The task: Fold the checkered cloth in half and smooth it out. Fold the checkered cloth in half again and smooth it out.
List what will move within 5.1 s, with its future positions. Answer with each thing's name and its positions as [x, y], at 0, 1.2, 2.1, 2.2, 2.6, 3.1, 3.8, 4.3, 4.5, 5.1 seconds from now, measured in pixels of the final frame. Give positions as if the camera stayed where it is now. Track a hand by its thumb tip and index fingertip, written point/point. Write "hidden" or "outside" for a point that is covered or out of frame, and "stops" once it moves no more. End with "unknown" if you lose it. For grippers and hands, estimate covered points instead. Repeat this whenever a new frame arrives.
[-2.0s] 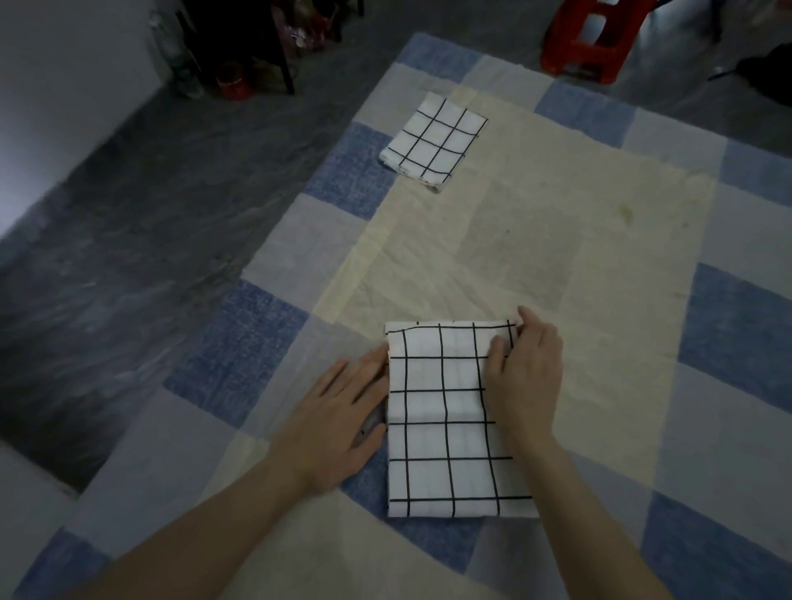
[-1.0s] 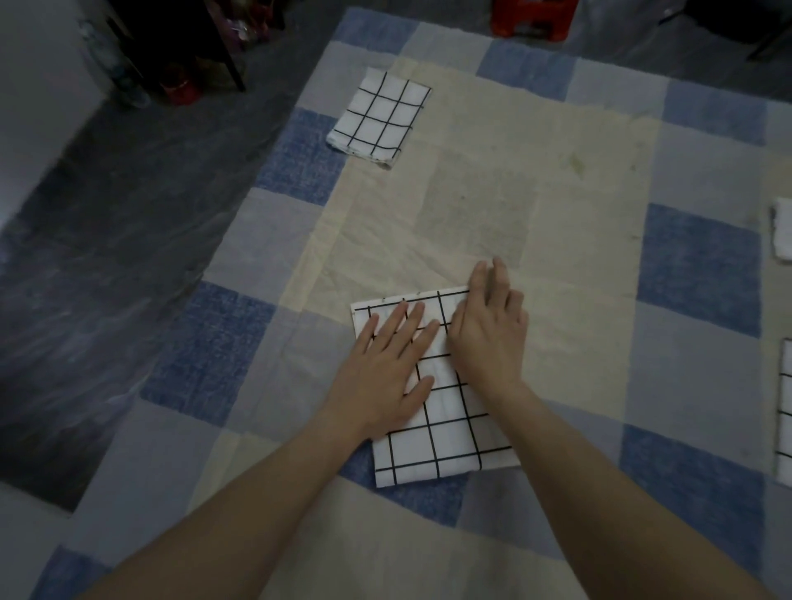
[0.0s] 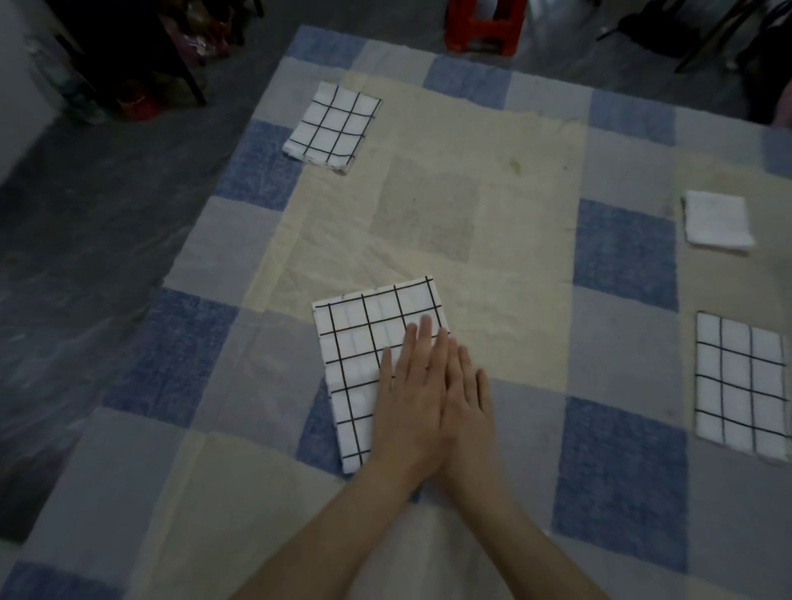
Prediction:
white checkered cloth: [390, 371] [390, 370] [420, 352] [433, 357] [448, 328] [406, 455] [407, 437] [405, 430] [405, 435] [410, 429]
left hand: [450, 381]/[438, 330] [432, 438]/[392, 361] [374, 355]/[372, 338] [373, 361]/[383, 351] [369, 350]/[357, 362] [345, 474]/[344, 466] [387, 472]/[414, 449] [405, 480]/[417, 432] [424, 502]/[427, 425] [417, 472]/[420, 435]
right hand: [416, 400]/[440, 350] [441, 331]/[447, 298] [454, 348]/[451, 347] [475, 355]/[474, 358] [509, 395]/[536, 365] [460, 510]/[475, 471] [462, 460]/[476, 438] [435, 490]/[446, 441] [461, 493]/[477, 446] [537, 546]/[555, 526]

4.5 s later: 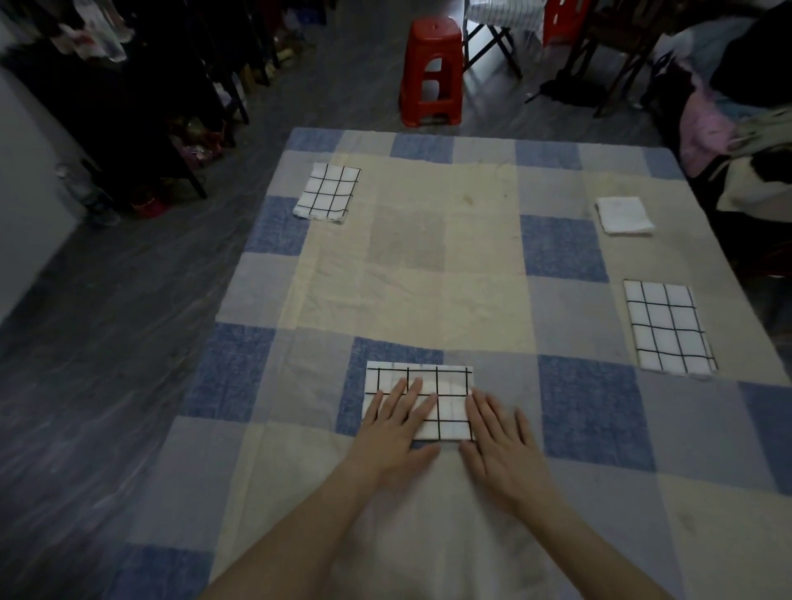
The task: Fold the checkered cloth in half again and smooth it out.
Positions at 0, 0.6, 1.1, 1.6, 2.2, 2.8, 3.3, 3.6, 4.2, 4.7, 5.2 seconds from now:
white checkered cloth: [418, 401] [421, 394] [420, 388] [595, 371] [648, 408] outside outside outside outside outside outside
white checkered cloth: [668, 327] [668, 327] [668, 327] [668, 327] [697, 331] outside outside outside outside outside outside
left hand: [440, 442]/[434, 390] [432, 425]/[430, 400] [421, 407]/[414, 406] [589, 374]/[579, 381] [639, 401]/[624, 398] outside outside outside outside outside outside
right hand: [468, 436]/[476, 404] [532, 460]/[545, 449] [623, 510]/[631, 523] [642, 349]/[667, 332] [708, 351]/[694, 339] outside outside unknown

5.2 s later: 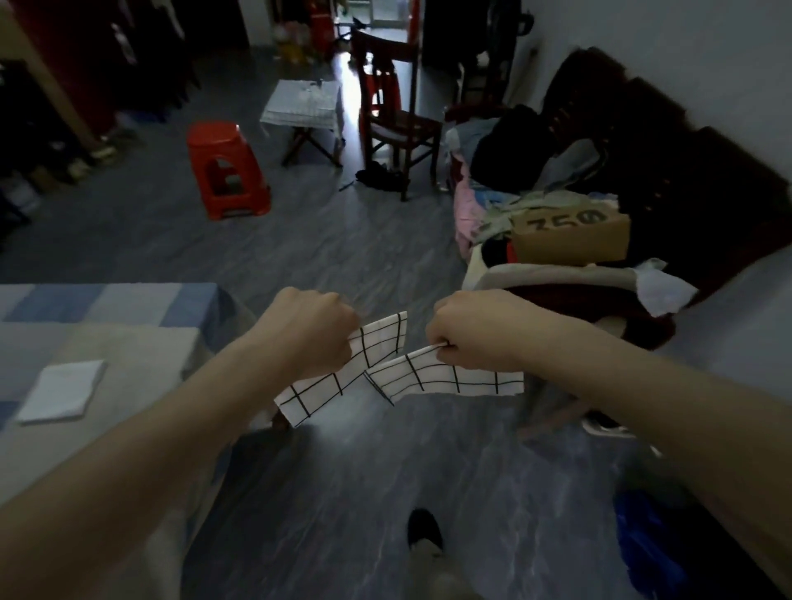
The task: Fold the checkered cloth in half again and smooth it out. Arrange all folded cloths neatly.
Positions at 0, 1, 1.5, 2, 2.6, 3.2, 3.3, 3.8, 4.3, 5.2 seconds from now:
white checkered cloth: [343, 367] [191, 199] [147, 173] [69, 171] outside outside outside outside outside outside
white checkered cloth: [445, 375] [226, 157] [172, 131] [83, 119] outside outside outside outside outside outside
left hand: [346, 327]/[340, 335] [176, 164]/[174, 170] [131, 141]/[129, 143] [51, 137]/[47, 142] outside outside outside outside outside outside
right hand: [440, 347]/[452, 352] [219, 146]/[223, 151] [160, 120]/[163, 125] [63, 107]/[67, 114] outside outside outside outside outside outside

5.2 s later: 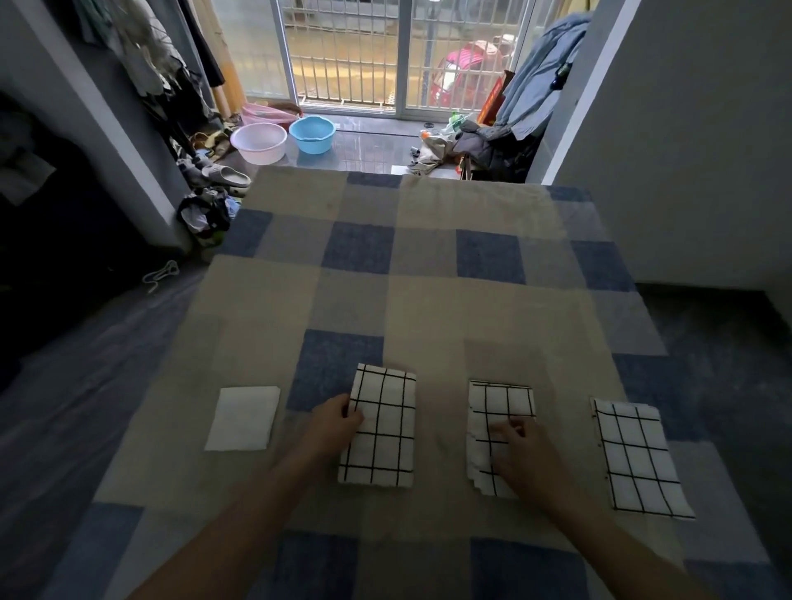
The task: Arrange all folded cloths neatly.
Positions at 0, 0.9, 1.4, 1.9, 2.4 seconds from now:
small plain white cloth: [243, 418] [242, 413] [249, 411] [251, 417] [276, 399]
left hand: [358, 412]/[354, 421] [259, 407]/[228, 391] [284, 411]/[274, 381] [258, 406]/[240, 402] [275, 394]/[278, 384]

